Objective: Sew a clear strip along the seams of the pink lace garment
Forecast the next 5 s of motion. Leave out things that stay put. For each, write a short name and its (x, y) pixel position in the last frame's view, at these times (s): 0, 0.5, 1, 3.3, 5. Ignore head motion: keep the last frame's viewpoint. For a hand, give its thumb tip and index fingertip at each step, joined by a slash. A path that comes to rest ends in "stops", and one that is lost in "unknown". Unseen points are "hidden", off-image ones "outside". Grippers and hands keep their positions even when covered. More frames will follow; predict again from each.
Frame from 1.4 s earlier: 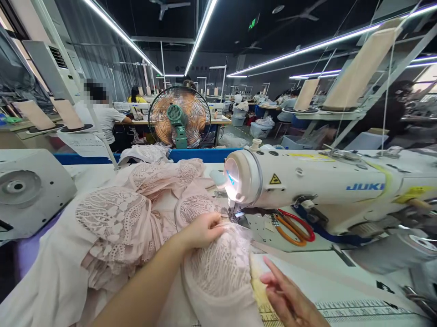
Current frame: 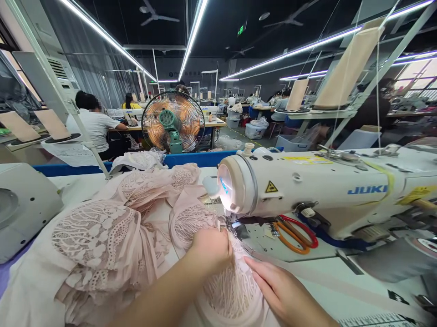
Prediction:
pink lace garment: (218, 259) (217, 257) (217, 250) (212, 226) (206, 199)
left hand: (230, 243)/(224, 234) (227, 238)/(223, 235) (213, 227)/(212, 216) (241, 293)/(242, 265) (216, 239)/(225, 232)

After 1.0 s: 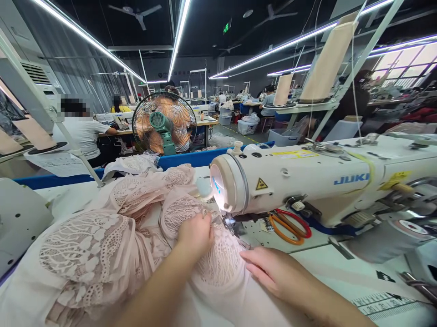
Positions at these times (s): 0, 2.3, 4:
pink lace garment: (215, 250) (209, 226) (202, 199)
left hand: (210, 227)/(208, 217) (241, 291)/(241, 263) (214, 239)/(222, 231)

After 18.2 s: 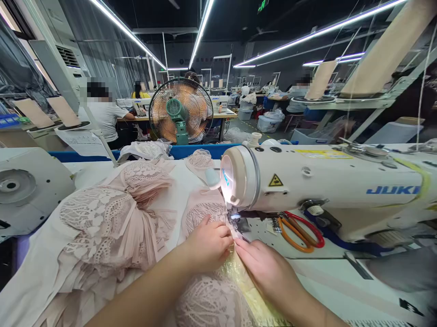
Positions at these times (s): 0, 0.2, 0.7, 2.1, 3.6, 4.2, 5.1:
pink lace garment: (210, 254) (211, 254) (208, 250) (209, 246) (216, 242) (215, 240) (216, 230)
left hand: (229, 251)/(230, 247) (230, 248)/(231, 243) (225, 232)/(228, 226) (202, 238)/(220, 232) (222, 226)/(218, 226) (219, 289)/(212, 229) (197, 232)/(197, 201)
right hand: (252, 256)/(235, 248) (253, 256)/(234, 247) (255, 260)/(233, 246) (243, 273)/(232, 257) (242, 246)/(236, 245) (253, 266)/(245, 270) (251, 264)/(234, 232)

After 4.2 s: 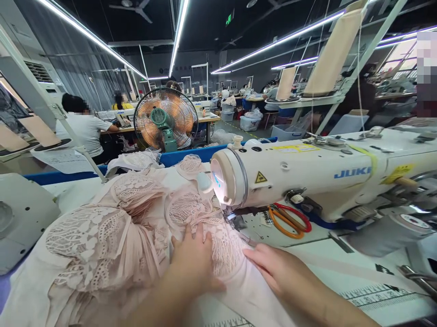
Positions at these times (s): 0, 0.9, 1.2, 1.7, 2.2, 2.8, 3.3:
pink lace garment: (215, 243) (215, 233) (216, 231) (213, 226) (210, 221) (207, 209) (204, 203)
left hand: (225, 292)/(212, 232) (197, 238)/(193, 207) (194, 228)/(190, 203) (253, 295)/(243, 261) (241, 269)/(240, 257) (238, 264)/(240, 256) (228, 253)/(233, 249)
right hand: (254, 262)/(248, 268) (252, 260)/(232, 232) (252, 257)/(233, 233) (272, 286)/(254, 280) (277, 285)/(255, 278) (259, 264)/(242, 254) (256, 260)/(236, 238)

